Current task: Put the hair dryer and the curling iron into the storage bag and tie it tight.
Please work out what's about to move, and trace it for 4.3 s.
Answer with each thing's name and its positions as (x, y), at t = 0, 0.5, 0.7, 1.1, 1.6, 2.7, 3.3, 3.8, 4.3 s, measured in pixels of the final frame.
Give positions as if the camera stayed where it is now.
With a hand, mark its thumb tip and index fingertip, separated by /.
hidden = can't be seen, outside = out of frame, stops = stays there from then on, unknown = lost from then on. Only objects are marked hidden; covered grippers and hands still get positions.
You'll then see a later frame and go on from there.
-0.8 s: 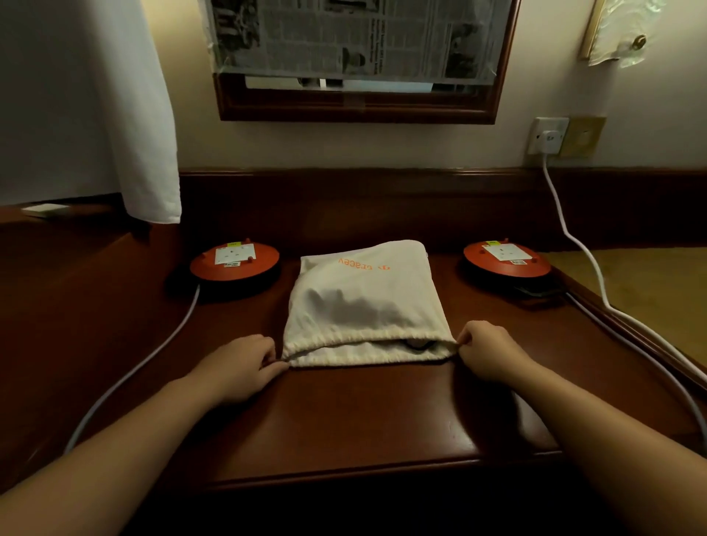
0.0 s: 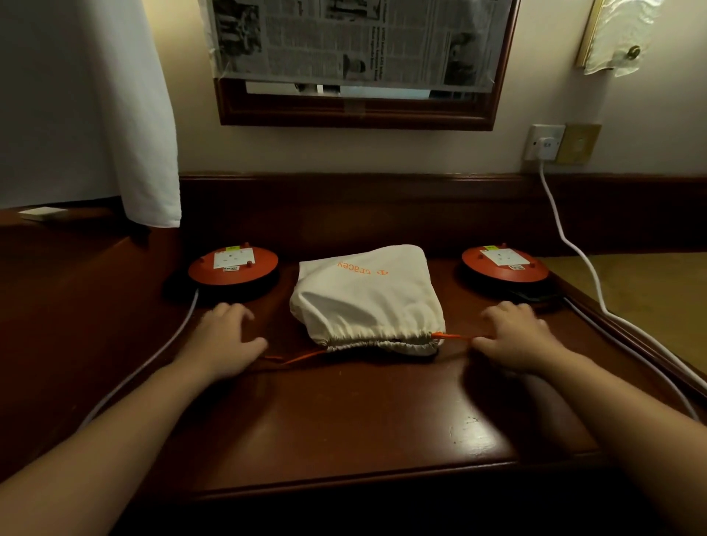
white drawstring storage bag: (369, 301) (367, 298) (364, 299) (363, 300) (359, 300) (358, 304) (359, 292) (352, 281) (351, 277)
left hand: (264, 341)/(253, 319) (316, 337)/(306, 353) (293, 341)/(282, 356) (336, 350)/(322, 354) (313, 339)/(297, 356) (326, 240)/(326, 231) (372, 317)/(365, 270) (370, 313)/(360, 270) (361, 309)/(353, 256)
right hand: (470, 341)/(480, 320) (439, 336)/(450, 358) (451, 335)/(469, 353) (420, 343)/(434, 354) (426, 339)/(445, 354) (393, 239)/(387, 229) (368, 304)/(382, 272) (360, 299)/(371, 270) (352, 289)/(365, 257)

